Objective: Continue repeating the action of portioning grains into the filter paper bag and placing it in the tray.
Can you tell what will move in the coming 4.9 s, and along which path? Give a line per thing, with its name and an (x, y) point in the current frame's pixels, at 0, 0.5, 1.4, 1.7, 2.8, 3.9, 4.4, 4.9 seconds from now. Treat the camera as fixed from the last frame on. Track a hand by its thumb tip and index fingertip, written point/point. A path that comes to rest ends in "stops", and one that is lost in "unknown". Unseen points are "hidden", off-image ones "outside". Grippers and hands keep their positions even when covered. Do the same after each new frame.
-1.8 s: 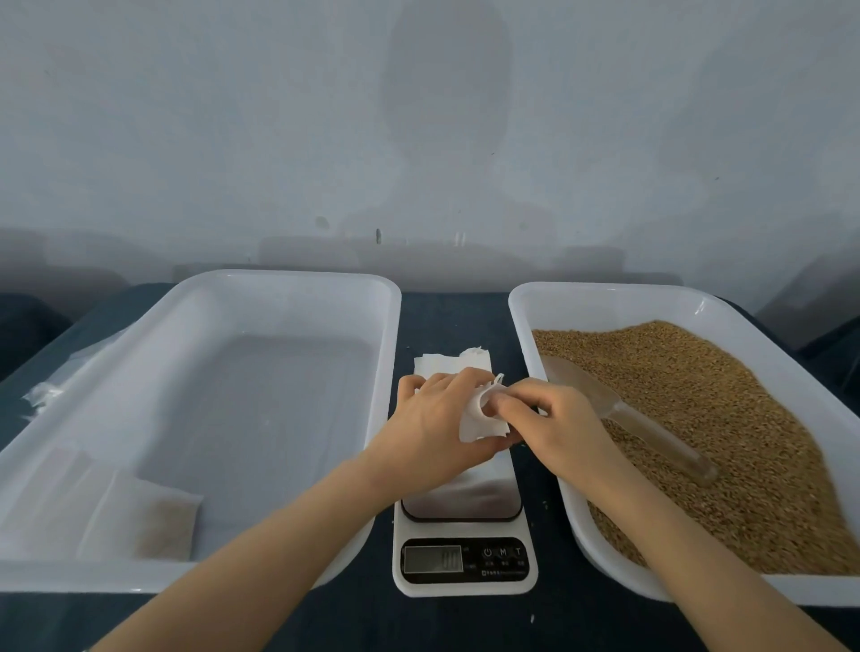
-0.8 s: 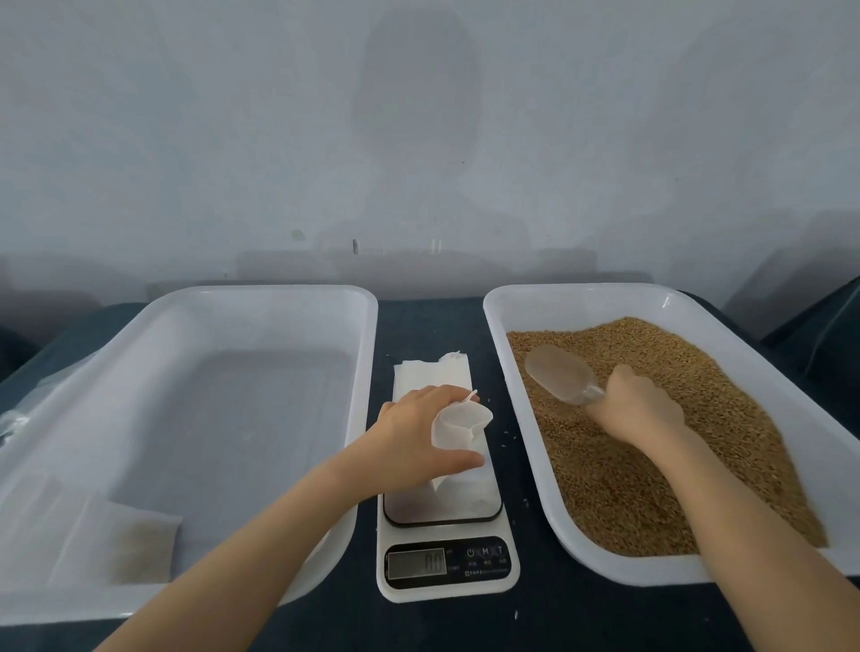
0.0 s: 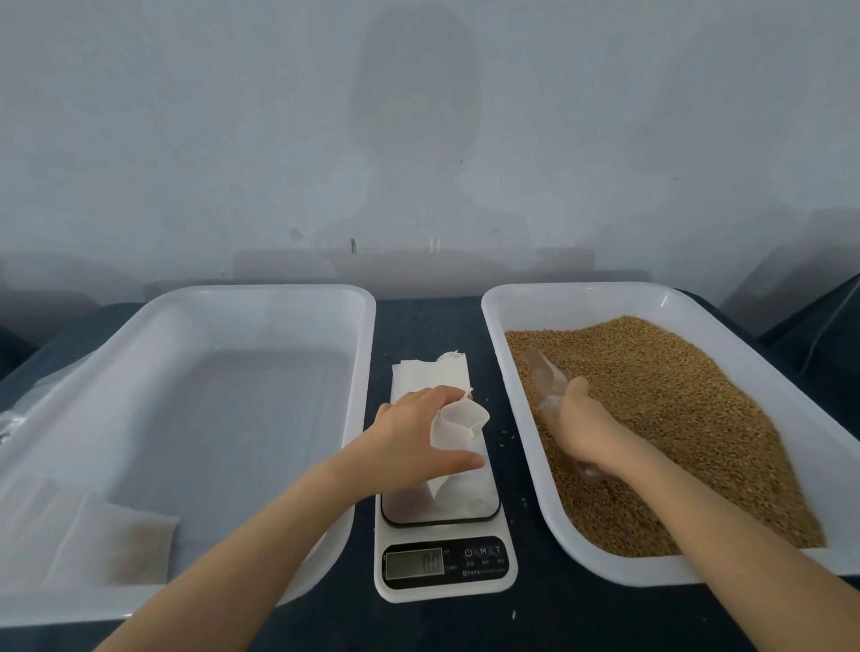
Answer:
clear plastic scoop: (554, 387) (560, 382) (563, 349) (553, 329) (532, 366) (528, 382) (516, 392) (532, 377)
white filter paper bag: (454, 432) (454, 432) (453, 430) (451, 427) (437, 420) (429, 464) (441, 426) (454, 423)
left hand: (483, 453)/(467, 391) (482, 454)/(466, 392) (481, 450)/(463, 390) (476, 441)/(458, 387) (461, 423)/(441, 379) (480, 434)/(454, 364) (478, 446)/(455, 348) (501, 441)/(476, 349)
right hand: (550, 405)/(572, 389) (536, 395)/(563, 393) (589, 369)/(587, 351) (587, 355)/(587, 325) (577, 365)/(549, 344) (575, 372)/(545, 356) (566, 388)/(534, 365) (587, 368)/(546, 347)

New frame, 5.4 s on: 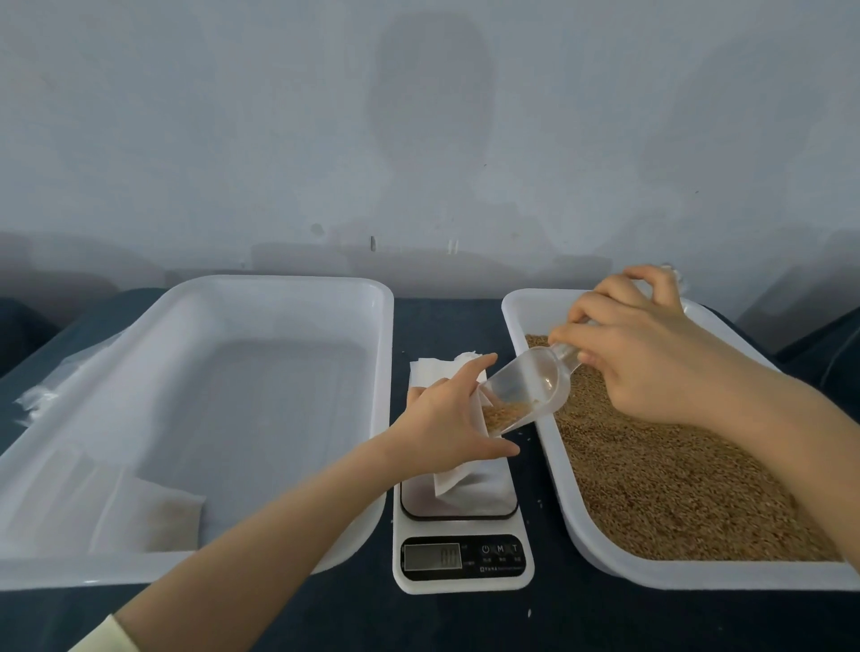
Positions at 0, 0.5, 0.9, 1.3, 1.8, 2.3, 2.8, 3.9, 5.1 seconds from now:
clear plastic scoop: (546, 372) (512, 360) (523, 354) (524, 350) (544, 325) (618, 371) (583, 391) (622, 362) (535, 358)
white filter paper bag: (457, 470) (467, 421) stops
left hand: (521, 442)/(495, 349) (506, 448)/(468, 356) (490, 434)/(472, 407) (498, 425)/(480, 402) (492, 426)/(476, 397) (493, 427)/(475, 398) (493, 428)/(477, 401) (492, 429)/(478, 403) (499, 424)/(480, 399)
right hand: (598, 358)/(563, 347) (572, 327)/(539, 328) (596, 322)/(548, 316) (605, 318)/(547, 305) (638, 309)/(590, 276) (637, 392)/(645, 365) (602, 407)/(601, 386) (651, 383)/(641, 356) (607, 341)/(559, 331)

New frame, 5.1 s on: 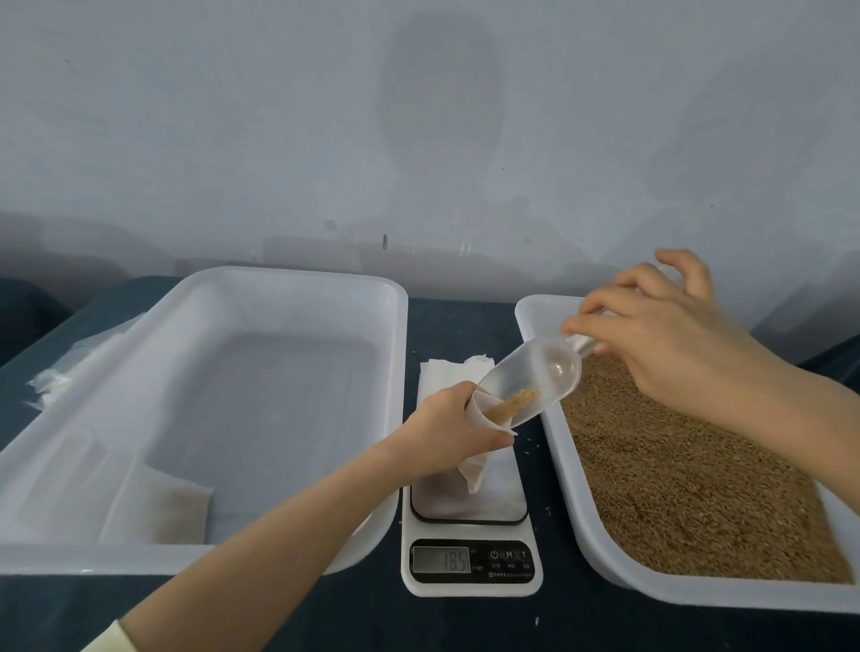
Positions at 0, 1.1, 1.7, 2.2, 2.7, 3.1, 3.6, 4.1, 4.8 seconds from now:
clear plastic scoop: (555, 364) (597, 399) (605, 399) stops
white filter paper bag: (481, 422) (485, 426) (481, 442) (491, 432) (489, 435) (482, 431) stops
left hand: (513, 429)/(494, 403) (511, 424)/(488, 399) (514, 427)/(492, 400) (471, 427)/(450, 422) (458, 415)/(435, 423) (464, 423)/(451, 419) (460, 419)/(450, 416) stops
right hand: (628, 351)/(579, 338) (620, 417)/(629, 406) (486, 416)/(486, 412) (516, 403)/(506, 384) (516, 410)/(506, 399) (510, 414)/(503, 398) stops

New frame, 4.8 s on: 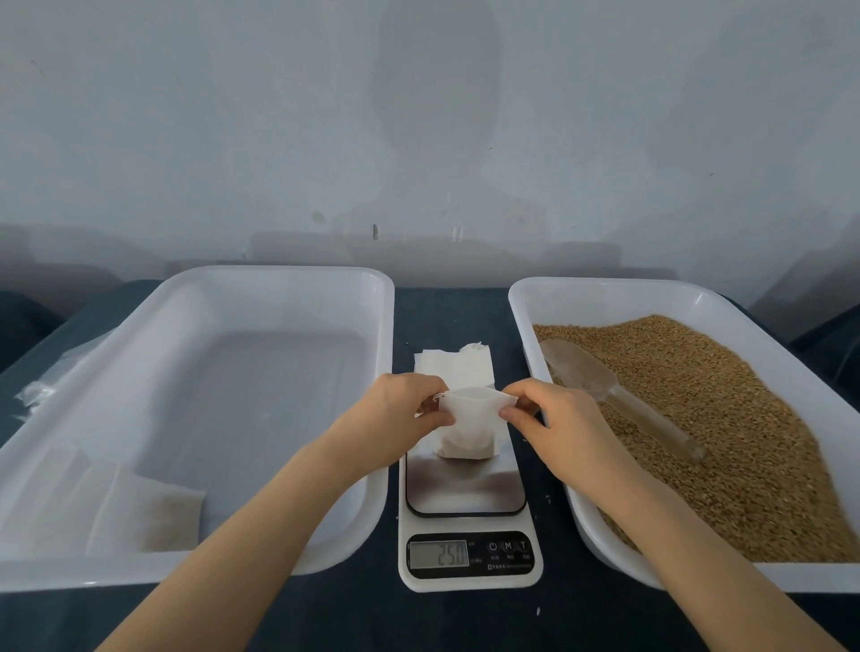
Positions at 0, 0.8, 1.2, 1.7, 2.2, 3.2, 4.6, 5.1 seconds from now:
white filter paper bag: (470, 423) (470, 423) (477, 418) (301, 392) (191, 500) (168, 505) stops
white filter paper bag: hidden hidden hidden hidden hidden (467, 374) (494, 440) (479, 426)
left hand: (453, 409)/(441, 409) (453, 409)/(439, 410) (484, 441)/(476, 391) (296, 386)/(261, 425) (162, 495)/(167, 473) (457, 393)/(444, 371) (474, 396)/(485, 412) (477, 403)/(472, 413)
right hand: (499, 408)/(493, 393) (499, 410)/(494, 396) (497, 398)/(493, 398) (497, 401)/(482, 388) (517, 388)/(502, 384) (531, 367)/(519, 371) (495, 390)/(479, 394) (479, 398)/(484, 395)

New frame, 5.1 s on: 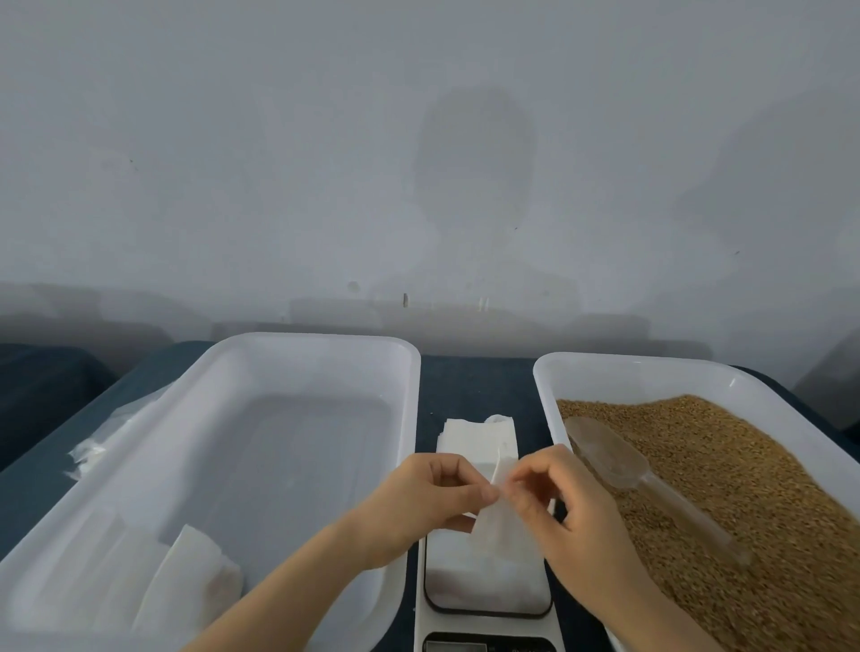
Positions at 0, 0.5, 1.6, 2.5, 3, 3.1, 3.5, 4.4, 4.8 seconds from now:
white filter paper bag: (501, 518) (492, 508) (489, 498) (494, 491) (503, 484) (500, 467) (487, 456) (509, 472) (508, 484)
left hand: (499, 491)/(494, 503) (496, 498)/(496, 481) (500, 491)/(495, 502) (507, 500)/(494, 510) (505, 490)/(498, 489) (494, 468)/(484, 444) (467, 452)/(480, 442) (484, 466)/(495, 458) (536, 533)/(525, 427)
right hand: (501, 488)/(506, 485) (497, 493)/(490, 479) (484, 507)/(472, 472) (500, 501)/(482, 475) (520, 498)/(518, 499) (527, 483)/(518, 484) (534, 479)/(519, 470) (525, 476)/(517, 475) (531, 478)/(522, 499)

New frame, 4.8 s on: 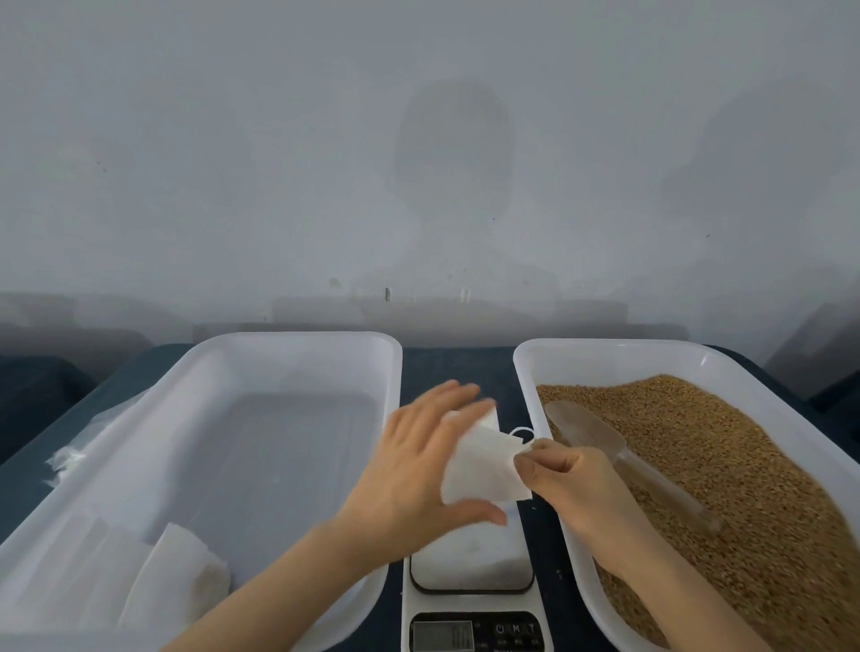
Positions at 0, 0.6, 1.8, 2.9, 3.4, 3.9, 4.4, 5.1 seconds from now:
clear plastic scoop: (611, 445) (611, 445) (608, 446) (732, 433) (675, 438) (658, 426) (635, 422) (609, 453)
white filter paper bag: (484, 465) (484, 486) (474, 480) (479, 489) stops
left hand: (512, 511)/(499, 409) (512, 513)/(503, 442) (505, 493)/(494, 454) (513, 504)/(500, 454) (512, 509)/(498, 462) (511, 510)/(498, 461) (507, 510)/(495, 452) (508, 507)/(491, 445)
right hand: (505, 458)/(498, 479) (486, 472)/(479, 476) (615, 434)/(633, 442) (744, 472)/(771, 455) (662, 453)/(681, 459) (654, 437)/(662, 458) (635, 435)/(638, 455) (631, 482)/(617, 456)

